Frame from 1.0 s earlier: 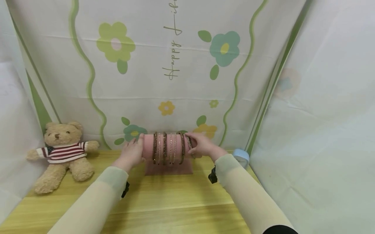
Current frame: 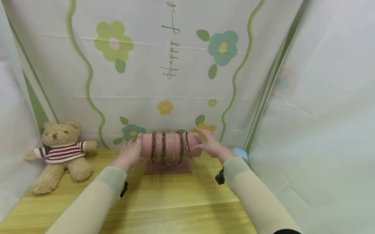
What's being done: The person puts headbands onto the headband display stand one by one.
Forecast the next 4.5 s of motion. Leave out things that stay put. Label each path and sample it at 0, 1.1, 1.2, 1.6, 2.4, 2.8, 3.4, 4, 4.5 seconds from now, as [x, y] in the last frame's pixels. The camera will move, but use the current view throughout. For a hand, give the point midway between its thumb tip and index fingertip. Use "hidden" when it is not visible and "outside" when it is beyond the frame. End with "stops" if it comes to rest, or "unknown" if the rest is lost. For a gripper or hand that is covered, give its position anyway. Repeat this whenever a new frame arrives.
thin gold headband: hidden [250, 203] [249, 204] [247, 202] [226, 170] [221, 158] [208, 144] [201, 143] [195, 143]
right hand: [195, 139] [262, 196] [263, 196] [255, 188] [229, 159] [224, 146] [209, 133] [200, 131] [195, 133]

